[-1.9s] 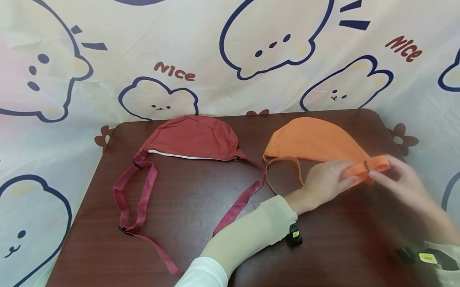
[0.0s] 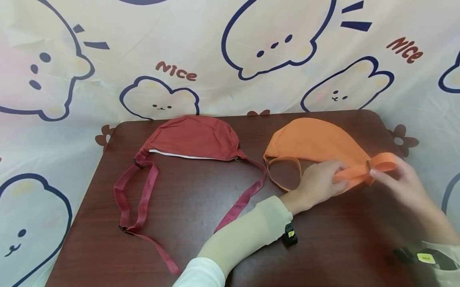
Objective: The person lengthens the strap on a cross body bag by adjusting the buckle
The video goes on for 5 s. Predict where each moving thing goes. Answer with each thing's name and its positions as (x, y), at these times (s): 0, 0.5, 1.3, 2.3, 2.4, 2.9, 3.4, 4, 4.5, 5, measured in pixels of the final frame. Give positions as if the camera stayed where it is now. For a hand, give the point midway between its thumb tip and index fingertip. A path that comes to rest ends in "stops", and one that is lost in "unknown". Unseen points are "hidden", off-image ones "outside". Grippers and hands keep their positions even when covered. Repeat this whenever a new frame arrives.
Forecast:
right hand: (366, 166) (364, 166) (364, 166) (359, 168) (356, 170) (354, 170) (352, 171) (351, 163) (355, 169) (368, 172)

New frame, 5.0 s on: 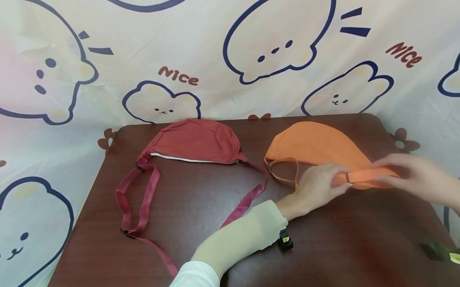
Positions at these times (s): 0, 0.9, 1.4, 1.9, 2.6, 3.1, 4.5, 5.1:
left hand: (346, 178) (326, 176) (323, 174) (318, 173) (319, 175) (318, 176) (316, 173) (304, 169)
right hand: (369, 175) (343, 175) (338, 176) (341, 177) (327, 167) (325, 178) (348, 175) (360, 175)

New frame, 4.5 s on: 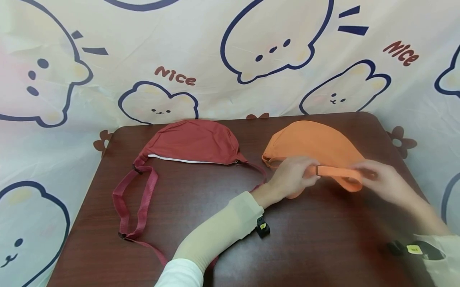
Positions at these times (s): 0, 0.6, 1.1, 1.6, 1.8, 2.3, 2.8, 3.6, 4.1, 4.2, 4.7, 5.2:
left hand: (315, 172) (303, 169) (293, 167) (279, 164) (274, 163) (271, 161) (270, 160) (273, 161) (287, 160) (289, 161) (288, 159) (282, 161)
right hand: (347, 175) (358, 174) (367, 174) (376, 175) (375, 174) (378, 176) (381, 176) (369, 176) (318, 166) (310, 164) (291, 160) (292, 160)

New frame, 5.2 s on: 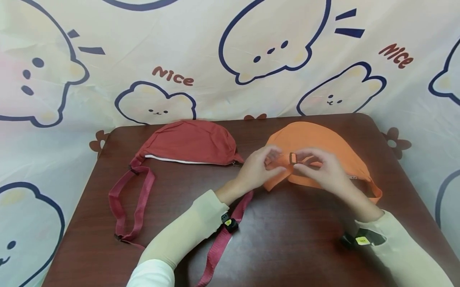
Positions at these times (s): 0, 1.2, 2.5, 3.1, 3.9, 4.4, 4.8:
left hand: (280, 162) (274, 156) (272, 154) (278, 160) stops

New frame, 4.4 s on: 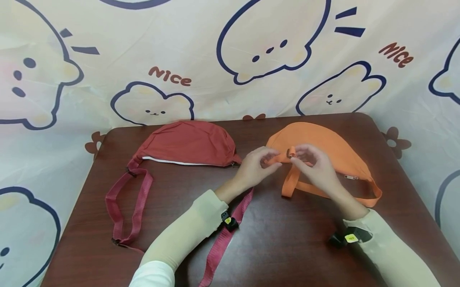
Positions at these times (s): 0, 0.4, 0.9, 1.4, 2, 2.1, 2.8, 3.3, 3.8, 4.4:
right hand: (287, 155) (283, 158) (284, 155) (284, 155) (284, 154) (284, 155) (279, 157) (280, 158) (277, 160) (276, 160)

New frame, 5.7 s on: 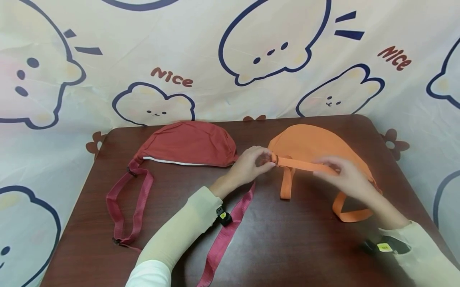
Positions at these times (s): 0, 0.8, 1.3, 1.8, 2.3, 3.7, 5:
left hand: (269, 162) (270, 163) (275, 177) (275, 186) (272, 164) (261, 159) (256, 143)
right hand: (308, 168) (314, 173) (309, 189) (307, 198) (305, 193) (296, 200) (310, 238)

